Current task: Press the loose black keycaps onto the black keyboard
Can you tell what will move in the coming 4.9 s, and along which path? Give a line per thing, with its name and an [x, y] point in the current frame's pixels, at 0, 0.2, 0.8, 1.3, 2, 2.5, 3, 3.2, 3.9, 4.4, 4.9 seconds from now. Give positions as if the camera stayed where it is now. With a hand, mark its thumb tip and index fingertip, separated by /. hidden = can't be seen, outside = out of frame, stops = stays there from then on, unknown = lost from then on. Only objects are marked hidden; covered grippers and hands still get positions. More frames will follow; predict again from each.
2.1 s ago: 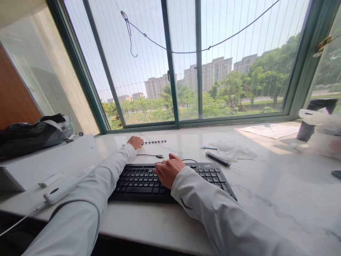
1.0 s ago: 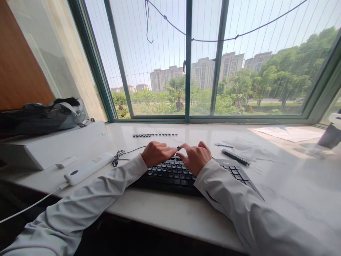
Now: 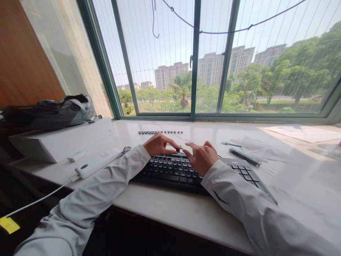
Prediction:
black keycap: [178, 150] [170, 155] [170, 157] [169, 158] [169, 158] [170, 160] [170, 158] [171, 158] [170, 157] [167, 157] hidden
left hand: [177, 153]/[178, 148] [169, 155]/[171, 151] [168, 159]/[170, 155] [168, 159]/[170, 156] [168, 161]/[173, 154] [170, 158]/[170, 155] [171, 159]/[171, 154] [170, 160]/[171, 155] [169, 158]/[170, 153] [153, 138]/[151, 137] [156, 138]/[147, 149]
right hand: [183, 149]/[186, 145] [181, 153]/[183, 148] [180, 156]/[182, 154] [180, 157]/[182, 157] [172, 162]/[171, 161] [172, 162]/[176, 165] [172, 163]/[174, 164] [172, 163]/[175, 164] [172, 159]/[177, 164] [169, 161]/[168, 159] [165, 190]/[163, 158]

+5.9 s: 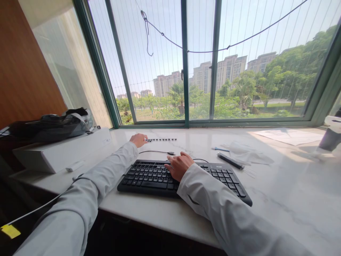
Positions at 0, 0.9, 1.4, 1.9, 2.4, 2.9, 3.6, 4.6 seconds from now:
black keycap: hidden hidden [169, 148] [170, 152] [168, 152] [158, 160] [156, 166] [155, 167]
left hand: [148, 142]/[147, 140] [151, 140]/[149, 142] [167, 152]/[166, 152] [165, 156]/[166, 155] [166, 156]/[168, 148] [156, 163]/[163, 156] [153, 169]/[160, 163] [152, 169]/[156, 165]
right hand: [165, 165]/[168, 160] [165, 165]/[169, 162] [169, 155]/[174, 151] [168, 155]/[172, 153] [170, 155]/[170, 150] [167, 159]/[168, 153] [166, 164]/[166, 164] [166, 163]/[168, 166]

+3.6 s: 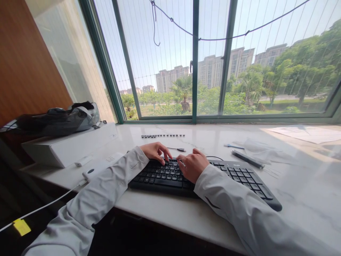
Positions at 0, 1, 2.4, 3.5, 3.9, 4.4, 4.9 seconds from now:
left hand: [165, 165]/[171, 159] [164, 165]/[168, 162] [167, 166]/[171, 163] [166, 164]/[165, 163] [167, 163]/[165, 158] stops
right hand: [179, 160]/[178, 160] [179, 160]/[180, 162] [179, 162]/[179, 163] [169, 167]/[169, 167] [168, 168]/[170, 170] [167, 167]/[171, 172] [170, 163]/[171, 165]

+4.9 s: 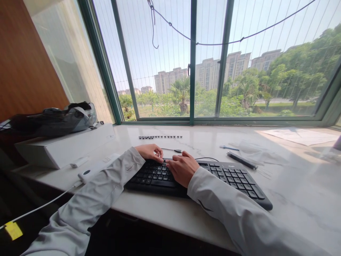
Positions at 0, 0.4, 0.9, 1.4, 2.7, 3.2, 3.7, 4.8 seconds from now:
black keycap: hidden hidden hidden hidden [168, 135] [177, 149] [176, 150] [160, 164]
left hand: [164, 162]/[161, 160] [163, 148]/[157, 149] [150, 144]/[146, 144] [148, 141]/[145, 141] [166, 136]/[167, 135] [176, 152]/[176, 150] [176, 152]/[177, 148] [158, 165]/[161, 162]
right hand: [167, 165]/[168, 167] [168, 167]/[166, 164] [171, 168]/[165, 166] [174, 166]/[173, 166] [176, 157]/[178, 157] [179, 152]/[183, 150] [180, 152]/[179, 149] [177, 161]/[176, 160]

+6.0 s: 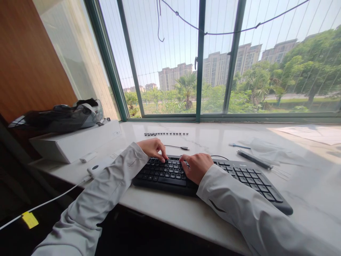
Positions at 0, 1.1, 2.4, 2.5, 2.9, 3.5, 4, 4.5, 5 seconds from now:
left hand: [165, 163]/[167, 160] [165, 163]/[168, 159] [167, 163]/[158, 153] [166, 165]/[158, 153] [168, 152]/[158, 147] [145, 143]/[147, 143] [146, 140]/[147, 139] [153, 136]/[151, 136] [155, 137]/[154, 133]
right hand: [182, 161]/[182, 161] [171, 166]/[169, 163] [170, 167]/[169, 165] [170, 168]/[170, 166] [169, 162]/[169, 161] [167, 166]/[167, 164] [171, 163]/[175, 164] [175, 160]/[178, 163] [175, 161]/[179, 165]

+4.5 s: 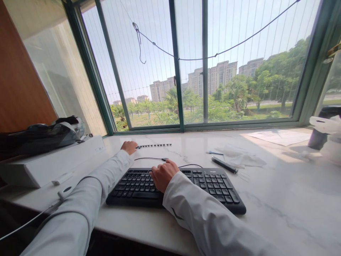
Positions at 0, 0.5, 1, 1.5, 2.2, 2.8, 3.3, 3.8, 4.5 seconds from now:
black keycap: hidden hidden [151, 145] [159, 157] [157, 159] [153, 160] [140, 172] stops
left hand: [137, 149]/[136, 149] [140, 149]/[139, 145] [150, 148]/[149, 149] [154, 161]/[156, 159] [154, 164]/[158, 155] [150, 163]/[153, 155] [138, 175]/[144, 170] [138, 176]/[142, 172] [139, 176]/[146, 170]
right hand: [151, 173]/[156, 175] [151, 173]/[157, 177] [155, 167]/[160, 167] [157, 161]/[164, 156] [159, 161]/[161, 158] [155, 163]/[158, 157] [152, 169]/[155, 167] [151, 171]/[156, 173] [139, 182]/[140, 178]

